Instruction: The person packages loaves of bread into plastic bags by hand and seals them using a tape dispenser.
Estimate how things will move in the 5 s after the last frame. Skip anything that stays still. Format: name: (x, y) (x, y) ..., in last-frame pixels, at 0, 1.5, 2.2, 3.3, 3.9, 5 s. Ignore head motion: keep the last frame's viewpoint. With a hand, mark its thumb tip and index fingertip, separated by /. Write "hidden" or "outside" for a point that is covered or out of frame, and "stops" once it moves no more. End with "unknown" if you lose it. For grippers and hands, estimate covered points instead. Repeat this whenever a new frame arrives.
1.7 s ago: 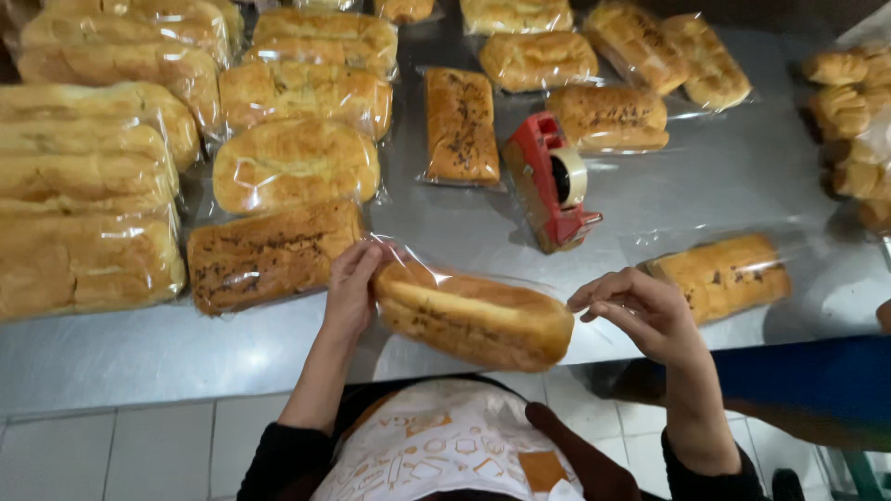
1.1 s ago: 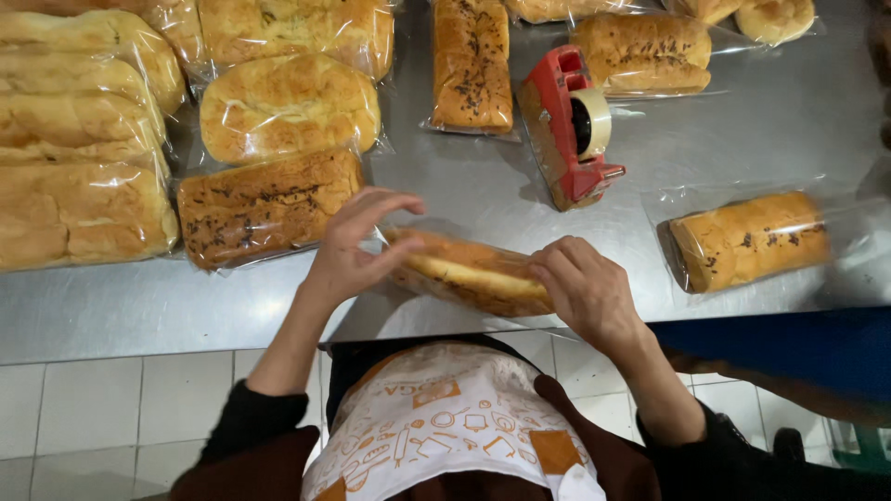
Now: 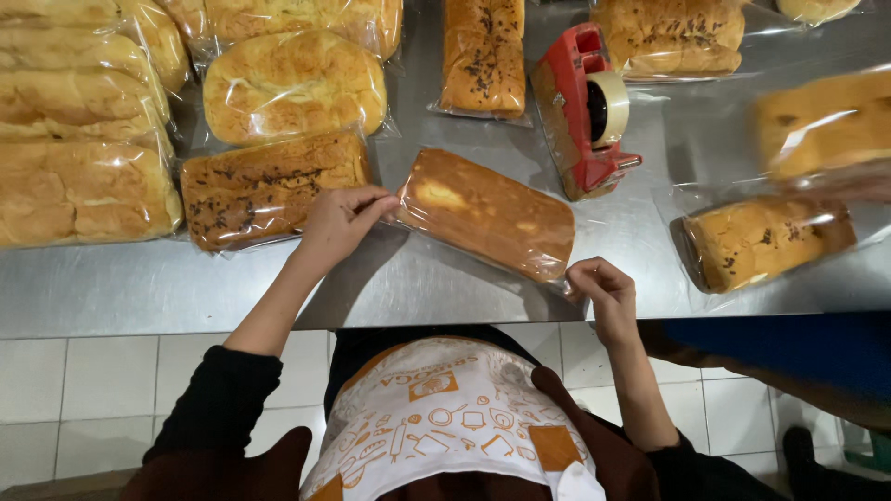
bagged sprinkle loaf with brown base: (484, 214) (494, 195) (493, 199) (538, 123) (535, 177) (487, 207)
left hand: (395, 209)/(398, 210) (485, 294)/(512, 245) (492, 287)/(511, 223) (433, 125)/(449, 119) (501, 160)/(526, 149) (436, 255)/(432, 245)
right hand: (572, 280)/(568, 282) (595, 218)/(605, 198) (544, 304)/(601, 266) (630, 160)/(646, 156) (612, 192)/(601, 181) (532, 280)/(532, 283)

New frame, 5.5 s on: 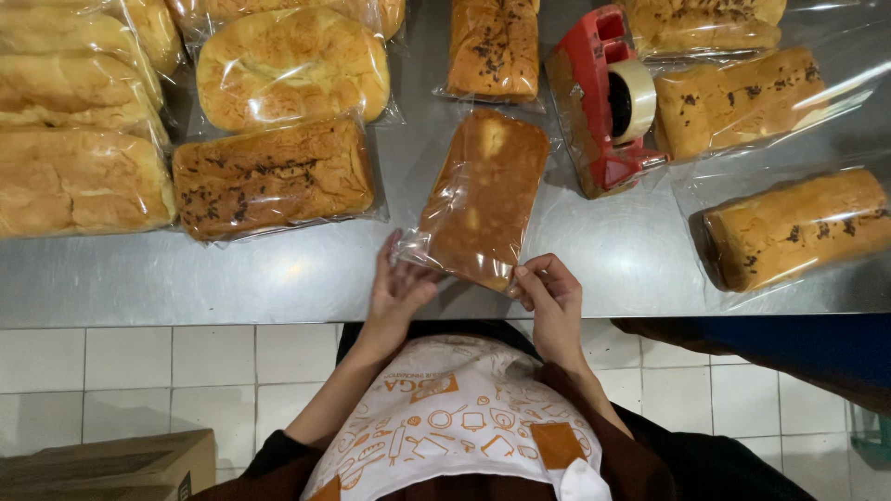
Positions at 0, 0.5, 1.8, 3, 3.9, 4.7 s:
bagged sprinkle loaf with brown base: (483, 199) (467, 194) (486, 206) (471, 256) (476, 276) (419, 279)
left hand: (435, 286)/(399, 239) (451, 251)/(447, 247) (423, 238)/(452, 248) (434, 302)/(457, 193) (441, 294)/(459, 201) (457, 224)/(459, 194)
right hand: (517, 276)/(519, 284) (650, 144)/(658, 145) (484, 291)/(493, 285) (651, 206)/(648, 211) (487, 300)/(492, 239) (421, 270)/(461, 229)

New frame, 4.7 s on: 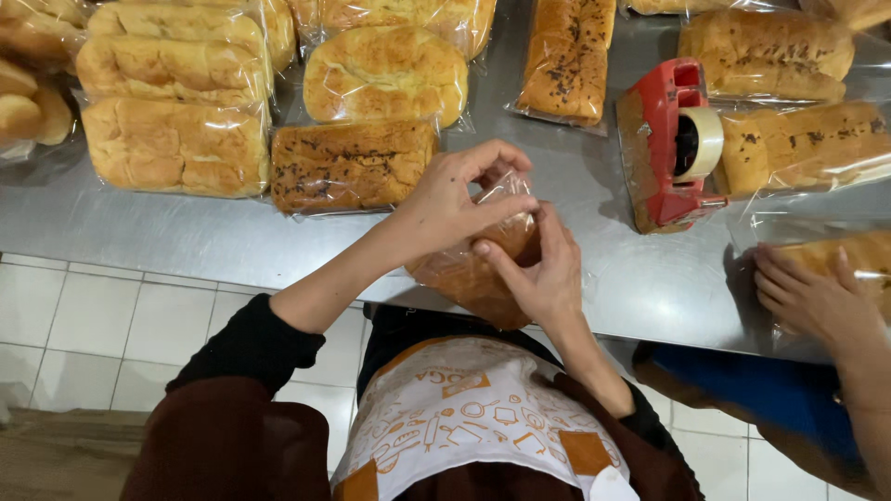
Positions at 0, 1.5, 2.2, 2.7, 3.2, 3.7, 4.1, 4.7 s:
bagged sprinkle loaf with brown base: (480, 262) (577, 216) (538, 255) (544, 227) (481, 109) (438, 83) (444, 86) (387, 32)
left hand: (527, 208)/(532, 183) (586, 171)/(593, 165) (536, 204)/(544, 214) (516, 209)/(503, 88) (466, 169)/(455, 159) (409, 126)/(433, 124) (417, 138)/(445, 133) (437, 155)/(404, 110)
right hand: (479, 259)/(520, 226) (644, 242)/(731, 177) (554, 202)/(540, 165) (570, 286)/(616, 218) (558, 257)/(582, 211) (752, 190)/(763, 189) (697, 203)/(686, 208) (684, 238)/(674, 246)

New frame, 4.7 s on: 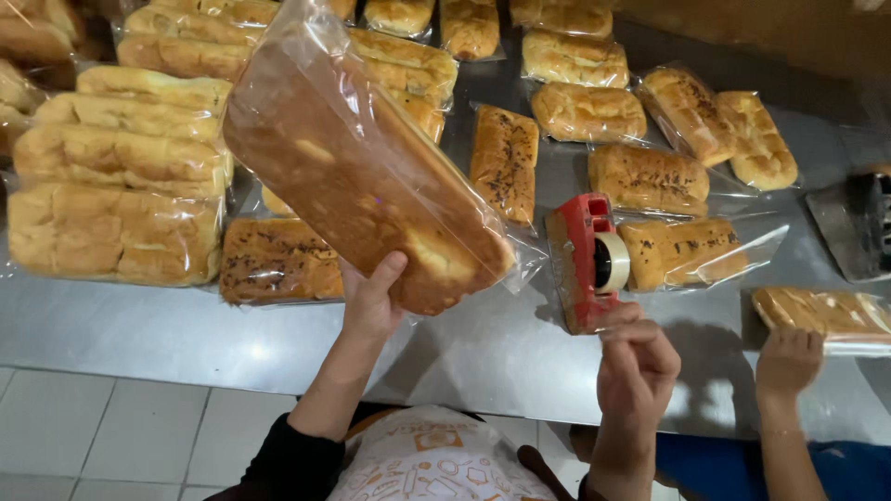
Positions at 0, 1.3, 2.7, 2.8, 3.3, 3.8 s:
bagged sprinkle loaf with brown base: (365, 164) (520, 390) (682, 345) stops
bagged golden ridged loaf with sprinkles: (681, 253) (681, 253) (706, 249) (683, 258) (478, 353) (512, 334)
left hand: (402, 261)/(371, 217) (490, 354)/(524, 378) (409, 326)/(441, 326) (401, 299)/(434, 297) (404, 320)/(391, 284) (433, 265)/(439, 263)
right hand: (614, 339)/(607, 346) (553, 435)/(519, 367) (748, 259)/(748, 287) (707, 320)/(700, 316) (624, 395)/(626, 364) (615, 342)/(620, 341)

